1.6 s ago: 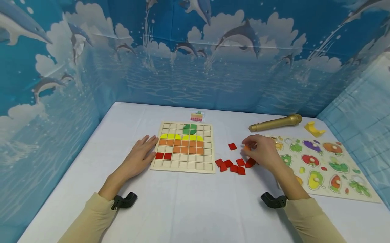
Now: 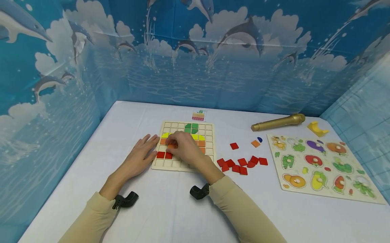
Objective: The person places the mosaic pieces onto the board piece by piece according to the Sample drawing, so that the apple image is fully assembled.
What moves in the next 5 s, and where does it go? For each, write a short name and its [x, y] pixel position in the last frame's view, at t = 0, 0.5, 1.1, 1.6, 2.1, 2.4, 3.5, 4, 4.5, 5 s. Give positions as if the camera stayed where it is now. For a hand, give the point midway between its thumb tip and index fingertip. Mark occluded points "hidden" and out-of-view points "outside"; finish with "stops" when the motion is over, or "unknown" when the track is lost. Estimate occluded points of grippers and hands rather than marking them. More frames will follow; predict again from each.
orange square tile: [256, 144] [256, 144] [256, 144] [256, 144] hidden hidden [252, 144] [233, 140] [189, 143] [167, 146]
right hand: [172, 146] [179, 147] [194, 143] [221, 141] [249, 139] [258, 140] [256, 143] [236, 139] [193, 143] [170, 145]

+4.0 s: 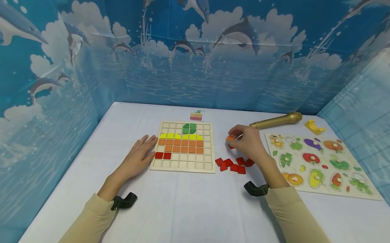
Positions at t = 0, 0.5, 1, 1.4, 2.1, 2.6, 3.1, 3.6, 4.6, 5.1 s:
orange square tile: [230, 140] [187, 143] [164, 146] [161, 148] stops
blue semicircle tile: [258, 138] [258, 138] [258, 138] [258, 138] [258, 138] [258, 138] [258, 137] [258, 137] [248, 138] [223, 136]
right hand: [234, 138] [191, 143] [168, 146] [164, 146] [193, 140] [236, 133] [259, 132] [263, 136] [253, 138] [227, 136]

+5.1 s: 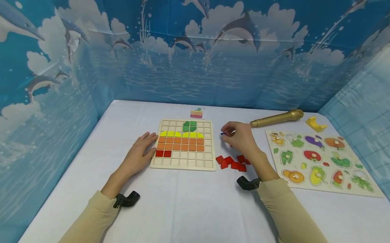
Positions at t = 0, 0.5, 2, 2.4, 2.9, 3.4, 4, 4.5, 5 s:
blue semicircle tile: [223, 134] [195, 128] [178, 128] stops
red square tile: [232, 143] [232, 143] [232, 143] [232, 143] [232, 143] [232, 143] [232, 143] [231, 143] [221, 141]
right hand: [228, 134] [200, 129] [183, 127] [182, 128] [184, 128] [207, 130] [233, 140] [236, 144] [226, 143]

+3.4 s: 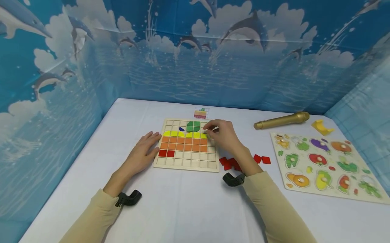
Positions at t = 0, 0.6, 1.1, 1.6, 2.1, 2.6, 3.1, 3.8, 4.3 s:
red square tile: [237, 144] [237, 144] [236, 144] [225, 142] [199, 149] [180, 153] stops
right hand: [211, 131] [238, 141] [240, 145] [230, 144] [202, 151] [184, 155] [187, 155] [223, 153] [237, 161]

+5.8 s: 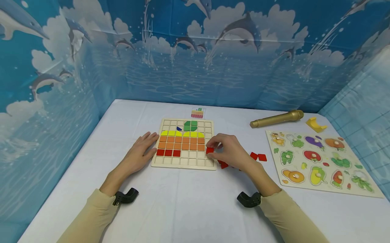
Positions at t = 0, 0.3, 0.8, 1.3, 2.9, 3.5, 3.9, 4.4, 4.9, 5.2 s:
red square tile: [210, 151] [198, 151] [187, 153] stops
red square tile: [254, 156] [254, 156] [254, 156] [254, 156] [254, 155] [254, 155] [252, 151] [222, 151] [197, 153] [193, 154]
right hand: [213, 152] [201, 153] [190, 155] [189, 156] [255, 156] [259, 156] [256, 152] [226, 153] [201, 156] [198, 156]

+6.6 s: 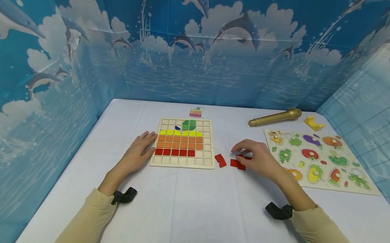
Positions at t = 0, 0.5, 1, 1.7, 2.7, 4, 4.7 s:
red square tile: [262, 156] [263, 156] [262, 157] [243, 151] [202, 153] stops
right hand: [241, 155] [263, 156] [265, 158] [248, 152] [205, 155] [209, 149] [226, 162]

